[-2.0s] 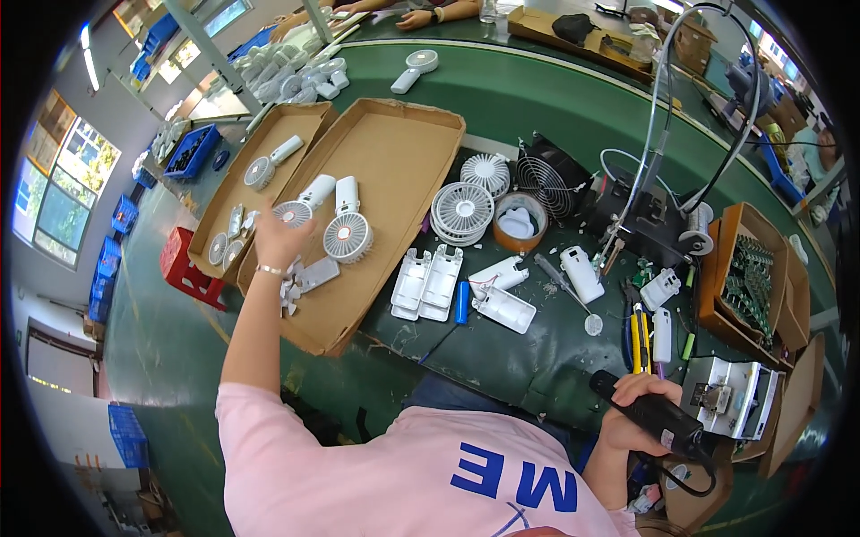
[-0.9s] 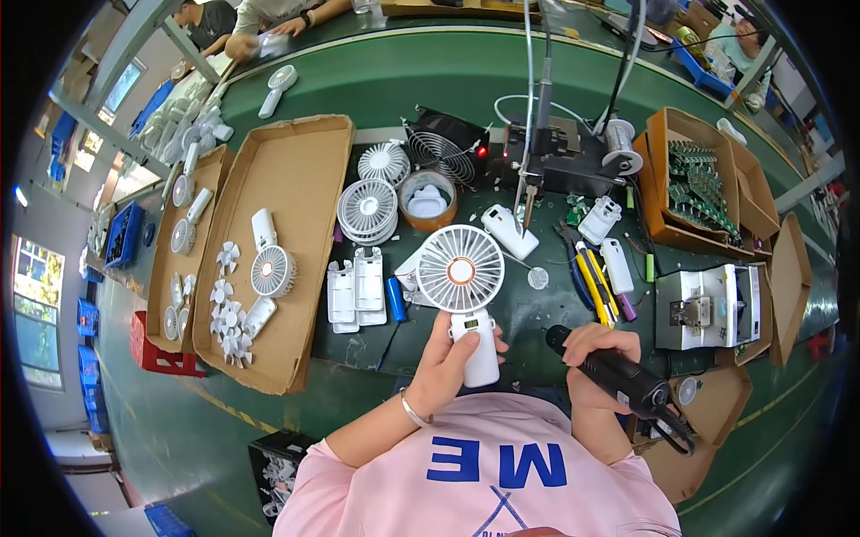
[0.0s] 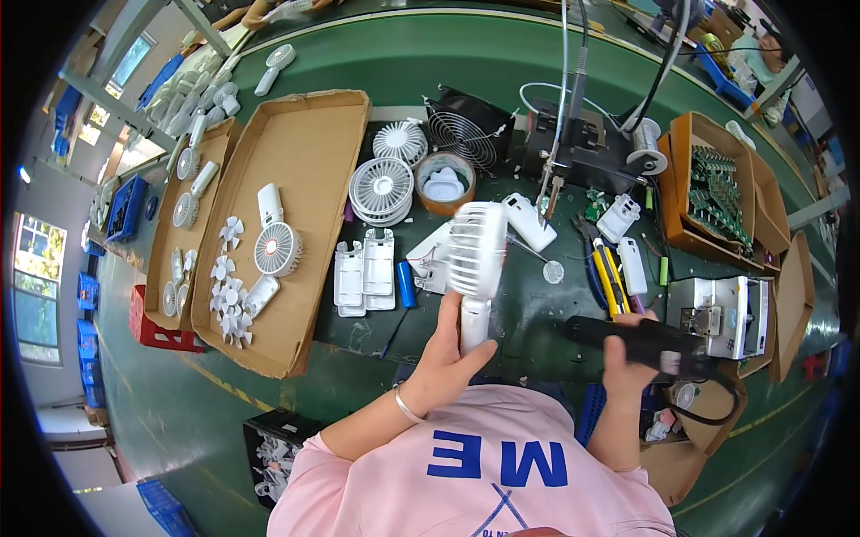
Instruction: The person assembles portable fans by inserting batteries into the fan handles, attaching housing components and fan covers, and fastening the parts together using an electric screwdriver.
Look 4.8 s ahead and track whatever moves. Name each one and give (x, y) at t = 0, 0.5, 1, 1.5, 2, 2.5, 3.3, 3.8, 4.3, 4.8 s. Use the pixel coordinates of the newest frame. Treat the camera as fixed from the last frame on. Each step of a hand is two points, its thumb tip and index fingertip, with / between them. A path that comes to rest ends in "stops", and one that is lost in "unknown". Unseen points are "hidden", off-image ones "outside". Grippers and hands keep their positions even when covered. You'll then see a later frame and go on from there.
white handheld fan: (477, 275) (490, 278) (532, 349) (484, 341) (475, 329) (488, 330) (500, 367) (485, 369) (513, 342) (526, 348)
black electric screwdriver: (642, 344) (664, 315) stops
round white fan cover with orange ring: (461, 250) (476, 246) (535, 318) (509, 344) (496, 358) (510, 355) (625, 274) stops
white fan blade: hidden hidden hidden hidden hidden hidden hidden (591, 316) (633, 259) (628, 266)
left hand: (493, 347)/(472, 283) (510, 373)/(480, 289) (518, 401)/(527, 360) (496, 361)/(508, 303) (442, 329)/(509, 324) (460, 333)/(509, 317) (530, 395)/(524, 317) (525, 396)/(528, 327) (504, 323)/(550, 363) (519, 336)/(561, 393)
right hand: (609, 337)/(630, 316) (680, 325)/(661, 303) (545, 364)/(560, 317) (491, 364)/(528, 300) (479, 389)/(489, 353) (497, 371)/(516, 330) (509, 380)/(517, 347) (603, 334)/(599, 309) (641, 292)/(644, 279) (672, 370)/(651, 345)

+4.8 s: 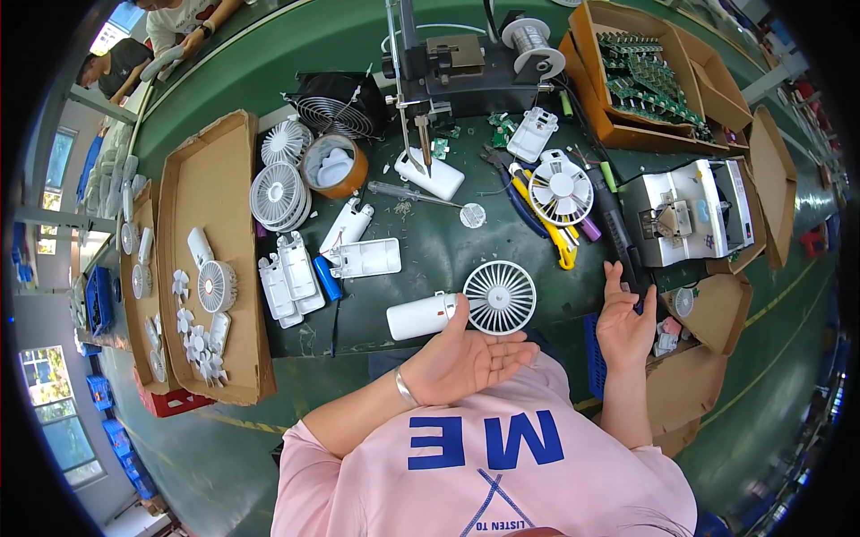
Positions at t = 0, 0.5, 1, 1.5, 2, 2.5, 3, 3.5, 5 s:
white handheld fan: (470, 305) (478, 301) (480, 299) (479, 295) stops
black electric screwdriver: (615, 231) (696, 272) (636, 321) (611, 340) (582, 325) (603, 310) (576, 244) (561, 245) (625, 361)
left hand: (460, 293)/(525, 342) (497, 328)/(494, 292) (509, 337)/(497, 290) (509, 326)/(493, 283) (509, 326)/(496, 283) (498, 318)/(493, 310) (496, 310)/(485, 304) (495, 310)/(485, 305) (490, 288)/(484, 274)
right hand: (652, 283)/(618, 263) (759, 336)/(741, 276) (674, 346)/(578, 317) (633, 362)/(592, 297) (620, 374)/(565, 299) (676, 355)/(592, 260) (659, 280)/(543, 211) (638, 278)/(533, 220) (630, 389)/(643, 331)

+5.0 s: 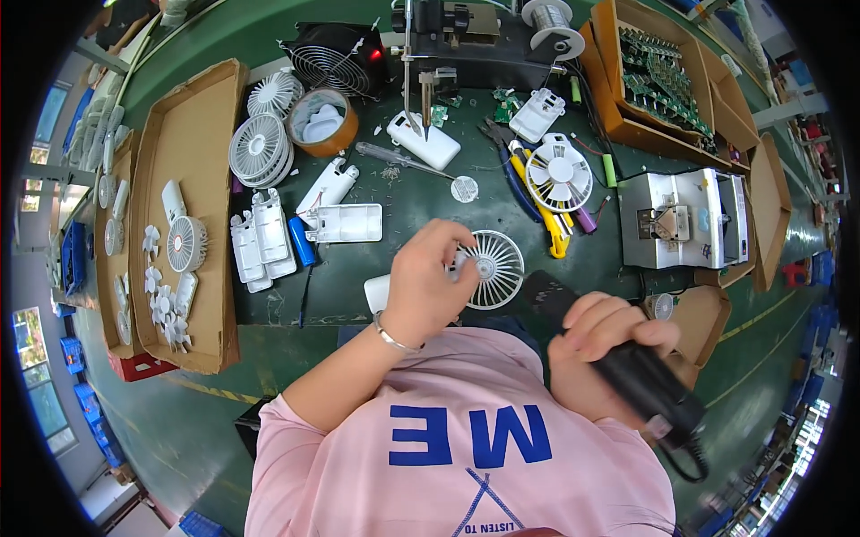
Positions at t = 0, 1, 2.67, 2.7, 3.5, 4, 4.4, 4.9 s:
black electric screwdriver: (621, 362) (551, 365) (736, 228) (731, 238) (577, 345) (570, 345) (559, 347) (719, 295)
left hand: (472, 268)/(467, 252) (447, 264)/(436, 229) (476, 281)/(484, 266) (476, 280)/(485, 267) (486, 276)/(486, 263) (489, 277)/(486, 264) (484, 277)/(485, 263) (472, 271)/(465, 241)
right hand: (621, 393)/(640, 332) (503, 358)/(535, 340) (802, 276)/(745, 185) (795, 287)/(741, 196) (614, 419)/(578, 313) (604, 428)/(574, 319) (521, 342)/(547, 327) (761, 370)/(739, 244)

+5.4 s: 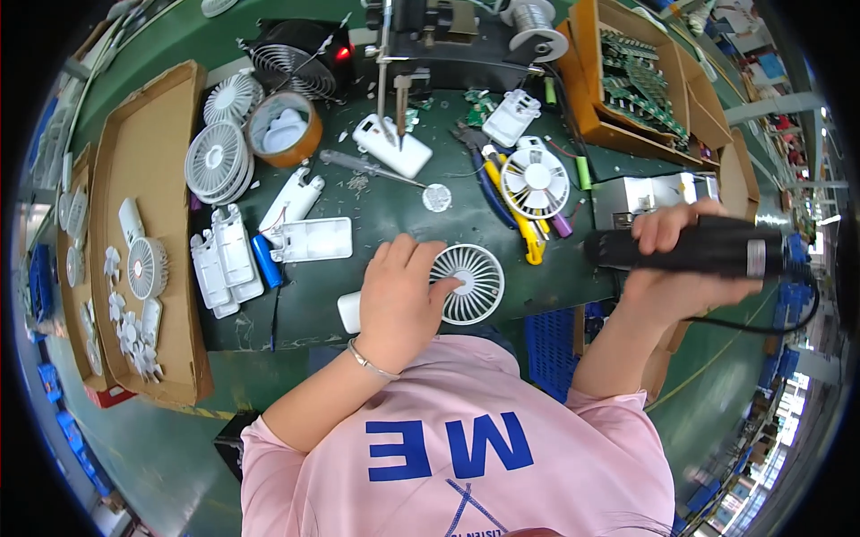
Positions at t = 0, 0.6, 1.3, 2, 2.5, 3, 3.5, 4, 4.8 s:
white handheld fan: (441, 290) (448, 290) (448, 291) (449, 290) (442, 299) (404, 325) (417, 322) (405, 314) (459, 349)
black electric screwdriver: (692, 250) (579, 272) (578, 268) (570, 270) (642, 219) (584, 221) stops
white fan blade: (536, 173) (536, 173) (536, 173) (536, 173) (536, 173) (536, 173) (533, 174) (405, 282) (474, 327)
left hand: (450, 282)/(445, 251) (450, 284)/(444, 251) (449, 285)/(445, 250) (449, 285)/(448, 240) (459, 296)/(451, 258) (383, 283)/(404, 260) (381, 270)/(408, 263) (412, 282)/(400, 254) (447, 380)/(462, 331)
right hand: (766, 303)/(701, 205) (658, 310)/(547, 231) (668, 333)/(550, 229) (635, 315)/(532, 243) (624, 204)/(658, 193) (583, 232)/(547, 226) (527, 198)/(536, 168) (433, 302)/(439, 271) (524, 223)/(538, 169)

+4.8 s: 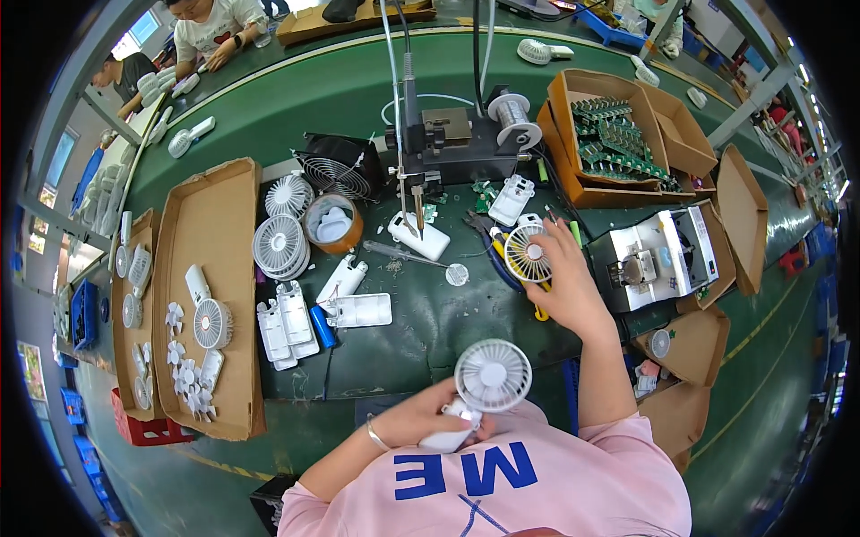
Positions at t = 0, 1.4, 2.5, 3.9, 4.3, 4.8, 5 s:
white handheld fan: (480, 392) (450, 341) (174, 175) (193, 159) stops
white handheld fan: (208, 311) (208, 311) hidden (391, 324) (390, 330) (448, 323) (459, 331)
round white fan cover with orange ring: (532, 252) (484, 341) hidden hidden hidden hidden hidden
round white fan cover with orange ring: (208, 324) (208, 324) hidden (374, 298) (371, 302) (444, 304) (455, 311)
left hand: (471, 419)/(485, 381) (487, 363)/(454, 336) (180, 230)/(176, 213) (410, 362)/(416, 324) (400, 375)/(423, 335) (447, 372)/(431, 336) (452, 376)/(438, 340)
right hand: (531, 286)/(536, 240) (500, 361)/(505, 299) (458, 333)/(459, 334) (468, 369)/(455, 351) (575, 306)/(553, 309) (496, 349)/(517, 299) (481, 355)/(494, 313)

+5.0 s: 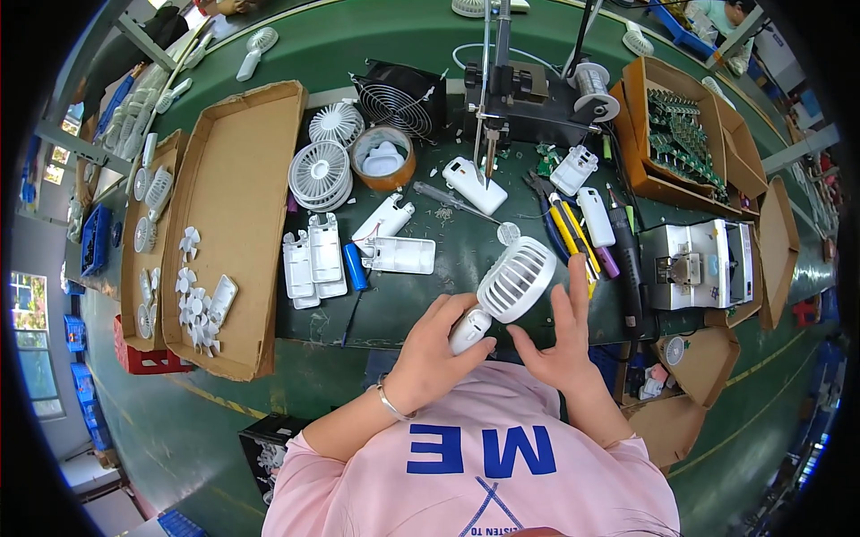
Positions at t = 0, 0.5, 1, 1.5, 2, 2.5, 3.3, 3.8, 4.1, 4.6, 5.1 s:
white handheld fan: (504, 294) (467, 323) (439, 300) (442, 302) (466, 350) (471, 355) (496, 315) (504, 304) stops
black electric screwdriver: (628, 266) (628, 266) (628, 266) (628, 266) (628, 266) (628, 266) (628, 266) (692, 344) (655, 343) (656, 335) (623, 338)
round white fan cover with orange ring: (503, 273) (509, 310) (477, 322) (602, 230) (588, 224) stops
white fan blade: hidden hidden hidden (475, 321) (512, 313) (548, 305) (575, 171) stops
left hand: (488, 342)/(480, 301) (485, 357)/(484, 274) (410, 309)/(475, 282) (414, 312)/(477, 279) (501, 371)/(480, 289) (498, 367)/(493, 287) (527, 407)/(538, 378) (520, 340)/(520, 299) stops
right hand: (521, 324)/(552, 282) (489, 339)/(509, 272) (450, 340)/(475, 283) (574, 236)/(614, 202) (478, 349)/(483, 310) (553, 317)/(553, 291) (658, 322)/(626, 300) (754, 388)/(744, 337) (683, 336)/(593, 304) (695, 363)/(641, 308) (649, 386)/(604, 302)

